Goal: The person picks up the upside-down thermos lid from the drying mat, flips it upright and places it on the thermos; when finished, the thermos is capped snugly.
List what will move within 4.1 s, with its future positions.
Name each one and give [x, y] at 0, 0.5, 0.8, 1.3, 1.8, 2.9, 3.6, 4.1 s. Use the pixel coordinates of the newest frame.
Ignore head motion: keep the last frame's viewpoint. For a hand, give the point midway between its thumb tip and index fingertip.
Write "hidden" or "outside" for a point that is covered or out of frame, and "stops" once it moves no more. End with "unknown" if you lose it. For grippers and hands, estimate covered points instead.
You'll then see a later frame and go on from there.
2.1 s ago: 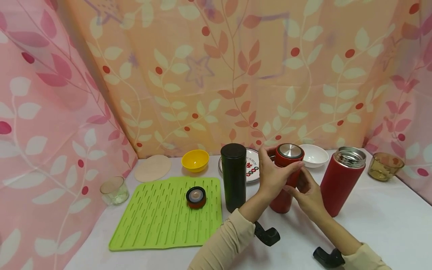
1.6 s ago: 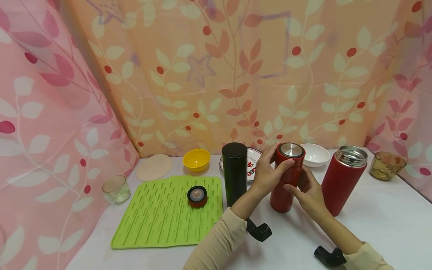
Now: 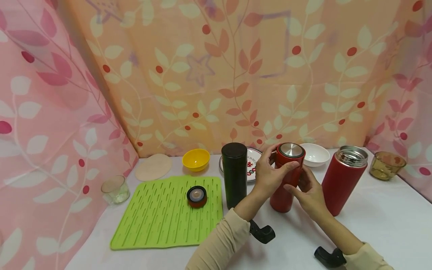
wide red thermos lid with steel top: [196, 197] [196, 197] [196, 197] [196, 197] [197, 196] [197, 185] [242, 188] [252, 185]
left hand: [290, 153] [287, 152] [285, 153] [273, 180] [206, 187] [196, 184] [240, 189] [245, 184]
right hand: [291, 173] [291, 173] [291, 173] [291, 173] [291, 173] [309, 170] [263, 185] [262, 183]

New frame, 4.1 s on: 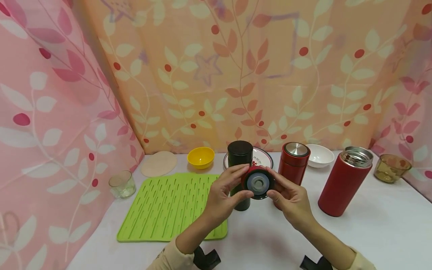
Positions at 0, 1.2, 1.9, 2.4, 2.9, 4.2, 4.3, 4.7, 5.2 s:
wide red thermos lid with steel top: [258, 182] [259, 188] [256, 183] [297, 161] [358, 151] stops
left hand: [251, 181] [254, 185] [252, 180] [294, 159] [357, 147] [362, 149] [360, 148] [358, 149] [356, 150]
right hand: [267, 181] [267, 190] [351, 163] [356, 176] stops

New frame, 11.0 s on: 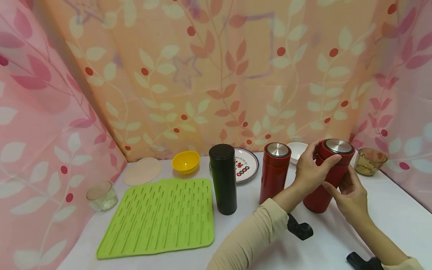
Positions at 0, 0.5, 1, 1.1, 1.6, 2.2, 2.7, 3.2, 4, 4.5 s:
left hand: [335, 147] [336, 149] [340, 150] [340, 149] [338, 149] [337, 151] [336, 150] [335, 150] [314, 186] [224, 228]
right hand: [334, 173] [334, 173] [335, 172] [335, 172] [333, 172] [334, 172] [333, 172] [333, 172] [334, 174] [345, 177]

